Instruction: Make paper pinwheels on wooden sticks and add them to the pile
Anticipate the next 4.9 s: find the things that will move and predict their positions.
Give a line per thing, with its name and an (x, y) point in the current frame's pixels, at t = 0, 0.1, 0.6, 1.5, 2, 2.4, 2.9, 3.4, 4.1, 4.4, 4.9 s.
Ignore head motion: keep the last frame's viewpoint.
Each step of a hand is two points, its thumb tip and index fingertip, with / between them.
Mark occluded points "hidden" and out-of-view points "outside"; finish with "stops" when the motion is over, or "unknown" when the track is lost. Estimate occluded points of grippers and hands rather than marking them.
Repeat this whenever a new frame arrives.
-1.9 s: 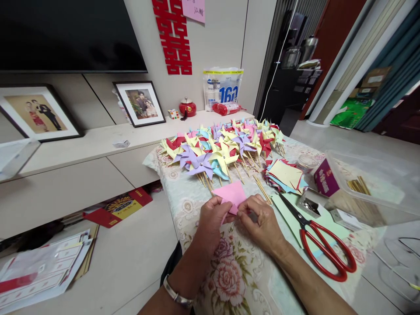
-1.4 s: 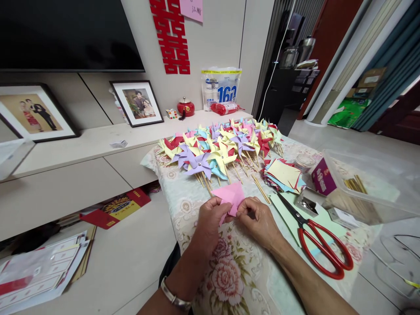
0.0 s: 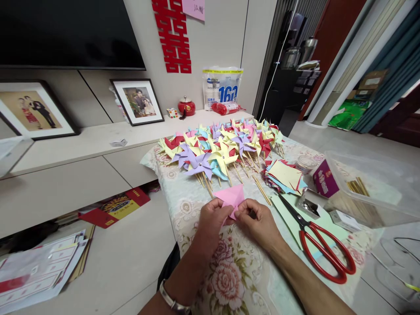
left hand: (235, 208)/(231, 210) (235, 207)/(231, 210) (236, 209)/(230, 212) (235, 208)/(231, 212) (236, 211)/(232, 215) (236, 213)/(231, 217) (236, 213)/(230, 217) (231, 209)/(222, 213) (236, 210)/(233, 212) (236, 211)/(233, 214) (236, 212)/(235, 216)
right hand: (236, 212)/(240, 217) (237, 211)/(240, 217) (238, 211)/(241, 220) (238, 210)/(241, 221) (240, 211)/(240, 217) (242, 211)/(242, 218) (242, 210)/(242, 217) (233, 228)/(229, 223) (239, 213)/(242, 220) stops

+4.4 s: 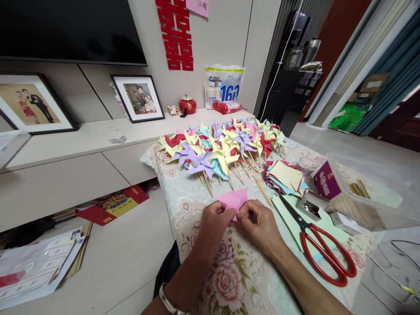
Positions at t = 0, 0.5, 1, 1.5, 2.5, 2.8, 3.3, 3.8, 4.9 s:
pink paper pinwheel: (234, 200) (234, 201) (238, 216) (238, 231) (241, 228) (241, 218) (241, 216) (230, 208) (231, 209)
left hand: (237, 211)/(234, 214) (237, 212)/(235, 216) (232, 218)/(231, 222) (227, 231)/(224, 229) (233, 227)/(238, 213) (239, 209)/(238, 213) (244, 214)/(237, 218) (230, 206)/(224, 212) (235, 213)/(228, 221)
right hand: (240, 214)/(242, 221) (240, 214)/(241, 221) (252, 201)/(251, 189) (236, 226)/(230, 199) (240, 225)/(234, 194) (242, 214)/(244, 186) (241, 212)/(244, 186) (246, 213)/(242, 202) (240, 215)/(240, 223)

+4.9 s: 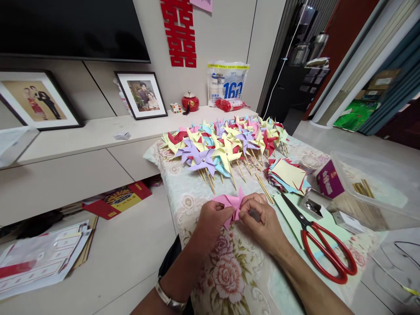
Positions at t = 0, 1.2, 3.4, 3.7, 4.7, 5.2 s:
pink paper pinwheel: (232, 206) (231, 206) (243, 212) (243, 212) (226, 203) (230, 204)
left hand: (237, 209)/(230, 217) (236, 213)/(232, 219) (247, 212)/(244, 214) unknown
right hand: (242, 211)/(241, 220) (240, 213)/(241, 220) (245, 211)/(248, 182) (246, 210)/(249, 182) (238, 221)/(231, 222) (239, 214)/(240, 221)

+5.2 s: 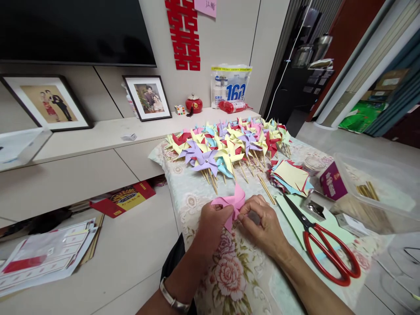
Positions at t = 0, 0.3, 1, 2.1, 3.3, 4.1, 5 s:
pink paper pinwheel: (232, 204) (234, 203) (234, 205) (234, 205) (231, 207) (252, 192) (253, 193)
left hand: (234, 209)/(231, 214) (236, 210)/(232, 213) (235, 210)/(233, 212) (234, 211)/(230, 215) (232, 205)/(231, 208) (256, 192)/(254, 194) (256, 194)/(255, 195)
right hand: (241, 214)/(242, 221) (242, 213)/(243, 219) (243, 212)/(243, 219) (245, 207)/(245, 214) (322, 204)/(323, 214) (326, 210)/(318, 215) (322, 210)/(321, 217)

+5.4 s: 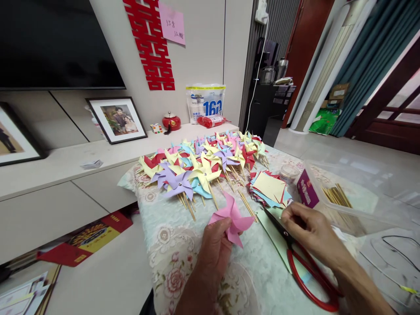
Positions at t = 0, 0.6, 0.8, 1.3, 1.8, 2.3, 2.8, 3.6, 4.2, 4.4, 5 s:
pink paper pinwheel: (232, 218) (255, 239) (251, 238) (251, 239) (254, 244) (259, 253) (225, 219) (227, 215) (232, 217) stops
small metal pin: (281, 219) hidden hidden hidden hidden hidden (253, 219) (242, 226) stops
left hand: (233, 219)/(234, 219) (257, 240)/(263, 231) (252, 235)/(254, 235) (249, 237)/(252, 237) (255, 244)/(263, 234) (257, 258)/(264, 248) (227, 217)/(225, 220) (228, 219)/(225, 227) (239, 221)/(236, 216) (238, 221)/(236, 219) (239, 222)/(236, 221)
right hand: (285, 218)/(287, 227) (257, 231)/(256, 234) (255, 228)/(256, 237) (252, 228)/(252, 240) (252, 228)/(249, 234) (251, 230)/(254, 237) (253, 219)/(252, 223) (244, 224)/(243, 233) (239, 222)/(239, 228) stops

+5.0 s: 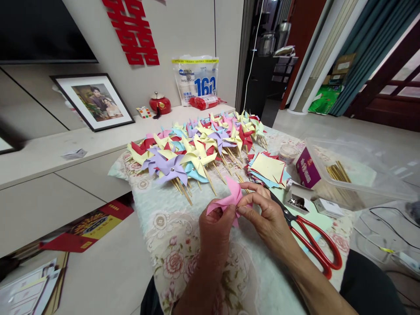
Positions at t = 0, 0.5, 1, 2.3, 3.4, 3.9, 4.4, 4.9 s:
pink paper pinwheel: (229, 199) (230, 200) (237, 202) (240, 202) (235, 206) stops
left hand: (236, 204)/(234, 204) (236, 205)/(234, 208) (237, 206)/(235, 209) (242, 209)/(238, 214) (238, 204)/(236, 203) (237, 205)/(233, 204) stops
right hand: (237, 204)/(237, 212) (239, 205)/(239, 212) (239, 204)/(248, 174) (243, 203)/(248, 181) (336, 152)/(337, 151) unknown

